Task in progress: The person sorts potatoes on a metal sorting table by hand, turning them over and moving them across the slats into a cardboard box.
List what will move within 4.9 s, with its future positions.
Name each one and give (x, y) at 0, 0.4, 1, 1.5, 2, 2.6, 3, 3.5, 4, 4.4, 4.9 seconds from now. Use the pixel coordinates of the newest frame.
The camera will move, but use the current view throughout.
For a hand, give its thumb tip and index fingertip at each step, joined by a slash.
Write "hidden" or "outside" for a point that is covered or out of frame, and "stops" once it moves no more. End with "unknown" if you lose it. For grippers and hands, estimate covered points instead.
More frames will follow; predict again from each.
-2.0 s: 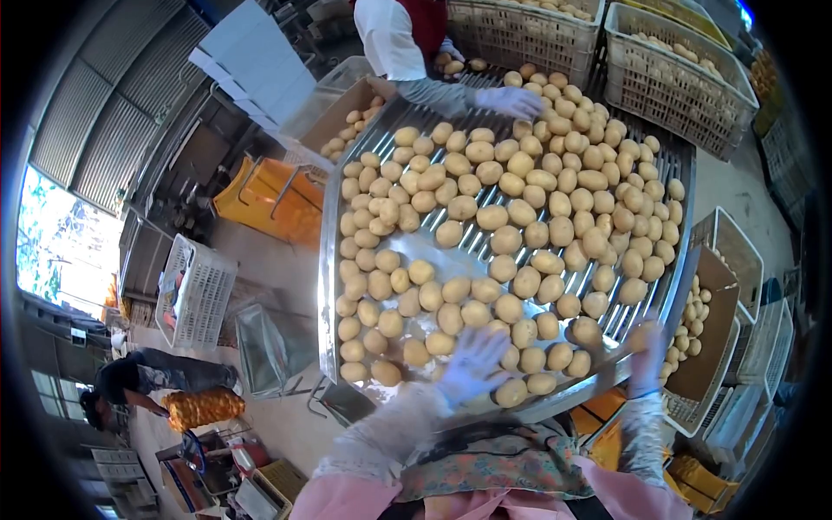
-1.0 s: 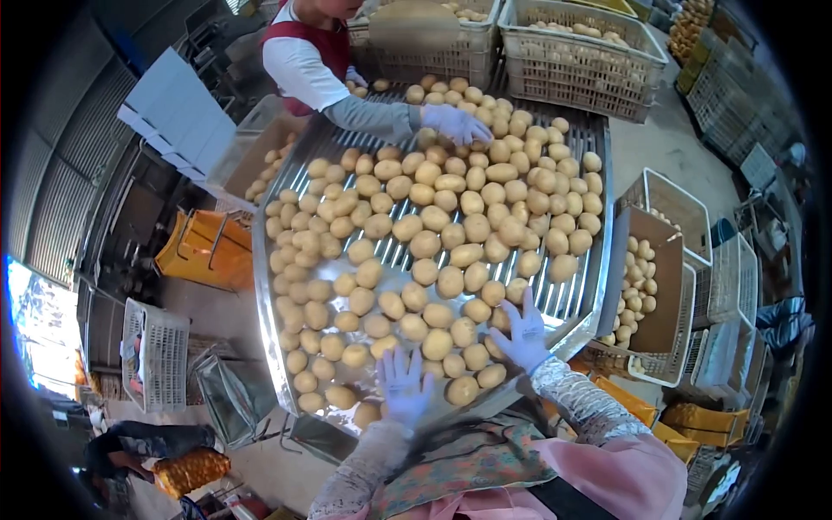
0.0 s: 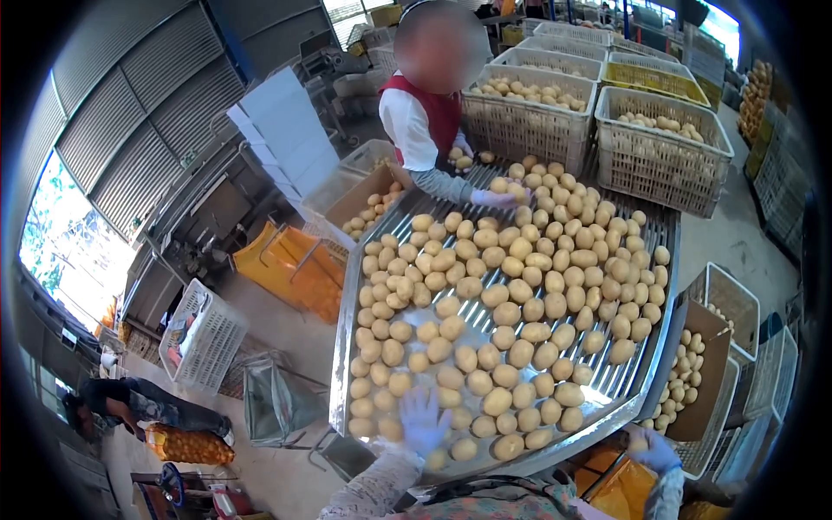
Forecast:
yellow potato: hidden hidden hidden hidden hidden hidden hidden (565, 332) (558, 330) (668, 379) hidden
left hand: (455, 415)/(440, 390) (507, 437)/(504, 408) (468, 409)/(459, 389) (482, 394)/(499, 387) (532, 453)/(533, 461) (442, 405)/(432, 376) (511, 427)/(504, 394) (447, 426)/(430, 401) (481, 442)/(467, 414) (429, 424)/(414, 400) (439, 480)/(439, 452)
right hand: (631, 457)/(633, 440) (573, 428)/(586, 395) (471, 440)/(474, 425) (474, 468)/(482, 466) (521, 389)/(518, 380) (591, 352)/(599, 327) (550, 349)/(559, 323) (486, 452)/(480, 426) (544, 338)/(561, 317) (681, 368)/(677, 354) (529, 441)/(527, 418)

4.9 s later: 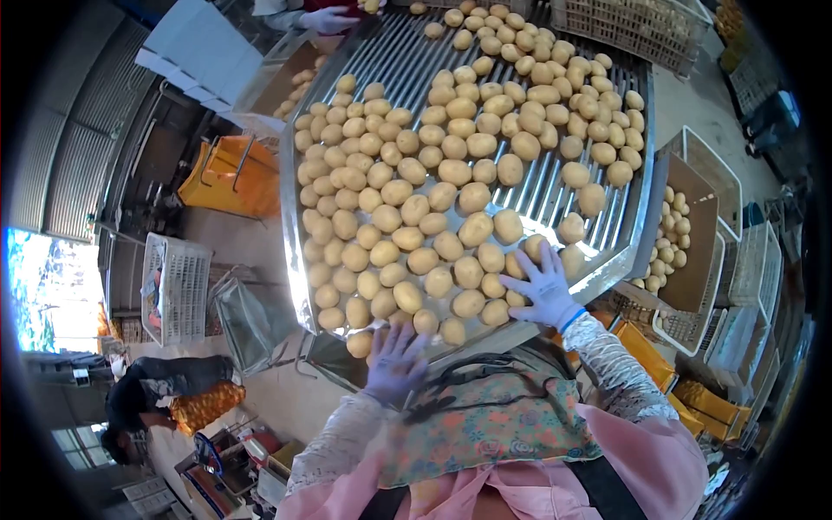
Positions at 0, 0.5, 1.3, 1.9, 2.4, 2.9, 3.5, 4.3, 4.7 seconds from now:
yellow potato: hidden (508, 268) (680, 250) hidden hidden hidden hidden hidden hidden
yellow potato: hidden hidden hidden (506, 208) (506, 208) (452, 170) (499, 187) hidden hidden
left hand: (425, 364)/(416, 331) (447, 354)/(429, 317) (384, 298)/(358, 279) (398, 332)/(371, 306) (422, 304)/(404, 272) (481, 271)/(451, 239) (424, 303)/(405, 273) (392, 323)/(374, 300) (402, 292)/(378, 269)
right hand: (513, 305)/(506, 277) (512, 311)/(502, 294) (671, 247)/(685, 236) (665, 210)/(654, 209) (625, 166)/(612, 163) (458, 158)/(451, 147) (491, 195)/(494, 169) (445, 327)/(422, 301) (523, 262)/(512, 247)

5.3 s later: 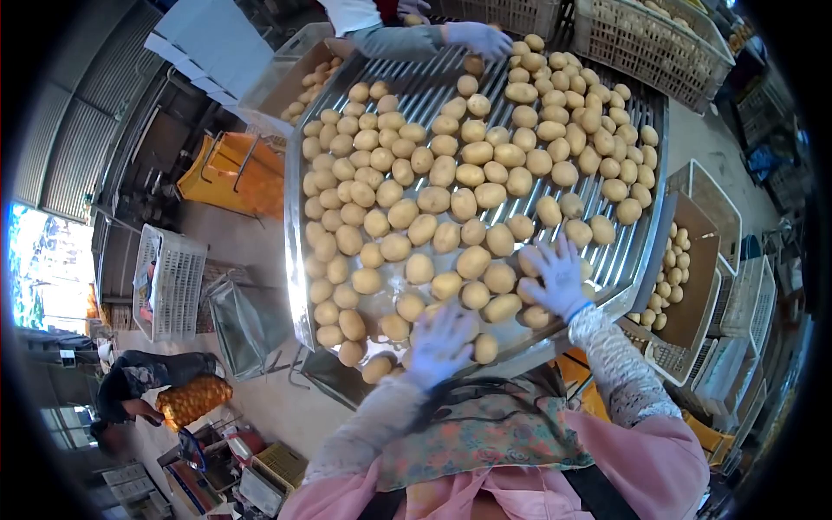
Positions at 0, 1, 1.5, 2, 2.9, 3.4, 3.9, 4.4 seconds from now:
left hand: (469, 352)/(467, 318) (468, 327)/(452, 291) (457, 288)/(434, 258) (414, 333)/(386, 307) (436, 173)/(416, 162) (420, 120)/(436, 120) (379, 158)/(398, 150) (450, 170)/(431, 145)
right hand: (522, 286)/(522, 252) (516, 228)/(514, 199) (614, 387)/(616, 373) (483, 331)/(481, 290) (623, 136)/(631, 120) (638, 155)/(638, 140) (612, 167)/(604, 140) (623, 100)/(629, 87)

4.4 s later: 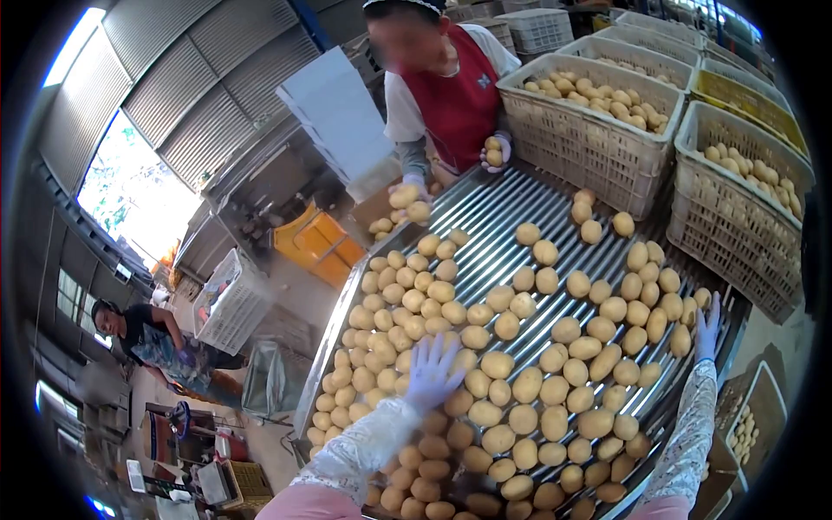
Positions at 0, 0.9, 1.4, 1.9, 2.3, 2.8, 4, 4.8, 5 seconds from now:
left hand: (462, 368)/(454, 340) (429, 490)/(425, 456) (366, 495)/(368, 472) (379, 493)/(379, 470) (378, 471)/(380, 452) (403, 484)/(402, 457) (379, 474)/(371, 451) (350, 489)/(353, 466) (358, 453)/(350, 429)
right hand: (700, 308)/(714, 290) (544, 396)/(546, 368) outside/(425, 506) (392, 516)/(387, 499) (380, 511)/(374, 496) (414, 515)/(435, 494) (395, 508)/(387, 489) (404, 516)/(400, 494) (385, 508)/(384, 491)

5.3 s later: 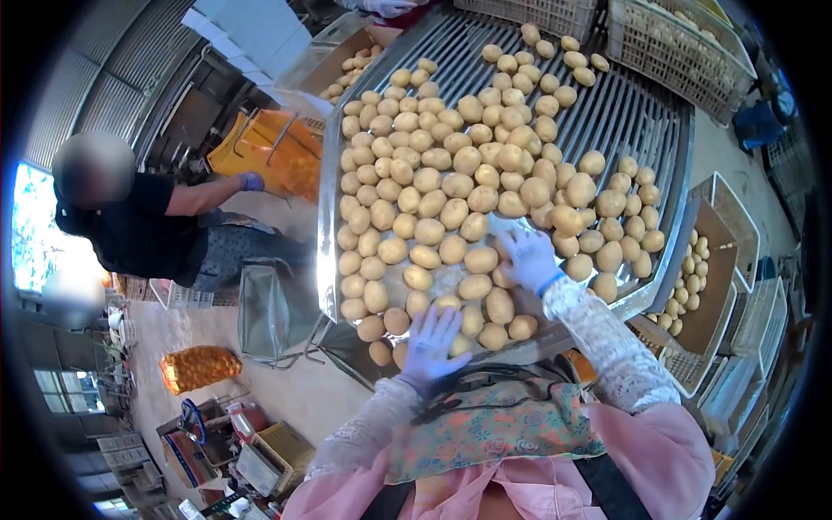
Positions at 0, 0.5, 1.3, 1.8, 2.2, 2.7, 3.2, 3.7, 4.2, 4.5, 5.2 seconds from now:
yellow potato: (506, 246) (609, 283) hidden hidden hidden hidden hidden hidden hidden hidden hidden
yellow potato: hidden hidden (586, 243) (576, 252) (689, 269) hidden hidden hidden hidden hidden hidden
yellow potato: hidden hidden hidden hidden (579, 294) (566, 293) (541, 315) hidden hidden hidden hidden
left hand: (469, 351)/(458, 310) (436, 297)/(423, 267) (440, 322)/(423, 292) (479, 295)/(462, 262) (439, 300)/(422, 272) (420, 351)/(417, 320) (462, 343)/(457, 305) (505, 343)/(509, 306) (501, 294)/(484, 261) (472, 345)/(468, 309) (503, 295)/(486, 261)
right hand: (497, 265)/(495, 240) (607, 282)/(616, 262) (495, 326)/(489, 299) (573, 266)/(573, 241) (667, 270)/(684, 248) (535, 317)/(530, 292) (535, 328)/(538, 305) (580, 267)/(584, 235) (609, 243)/(608, 223) (557, 216)/(555, 200) (593, 272)/(598, 246)

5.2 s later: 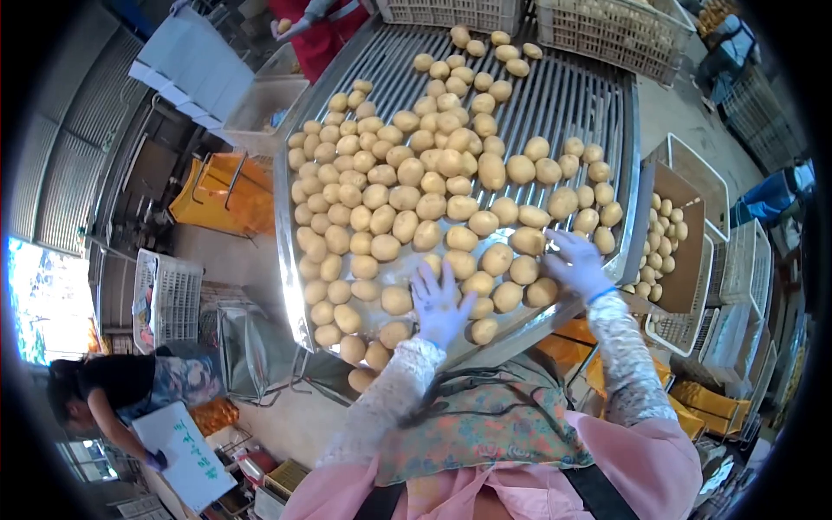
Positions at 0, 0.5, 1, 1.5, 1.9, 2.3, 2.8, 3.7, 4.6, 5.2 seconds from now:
oblong yellow potato: (533, 217) (609, 283) hidden hidden hidden hidden hidden hidden hidden hidden
yellow potato: (586, 222) (586, 222) (586, 222) (576, 213) (620, 267) hidden hidden hidden hidden hidden
pair of yellow potatoes: hidden hidden hidden hidden hidden hidden hidden (506, 248) (621, 295) hidden
left hand: (467, 297)/(443, 267) (390, 346)/(374, 319) (463, 353)/(457, 318) (479, 330)/(461, 294) (411, 282)/(391, 252) (464, 346)/(460, 310) (395, 312)/(371, 291) (442, 222)/(433, 199) (429, 367)/(433, 337) (412, 373)/(406, 348)
right hand: (554, 257)/(554, 230) (596, 297)/(601, 272) (535, 290)/(544, 255) (567, 220)/(570, 196) (611, 274)/(612, 256) (615, 309)/(621, 289) (482, 337)/(470, 296) (498, 242)/(496, 234) (638, 282)/(619, 273) (500, 331)/(484, 293)

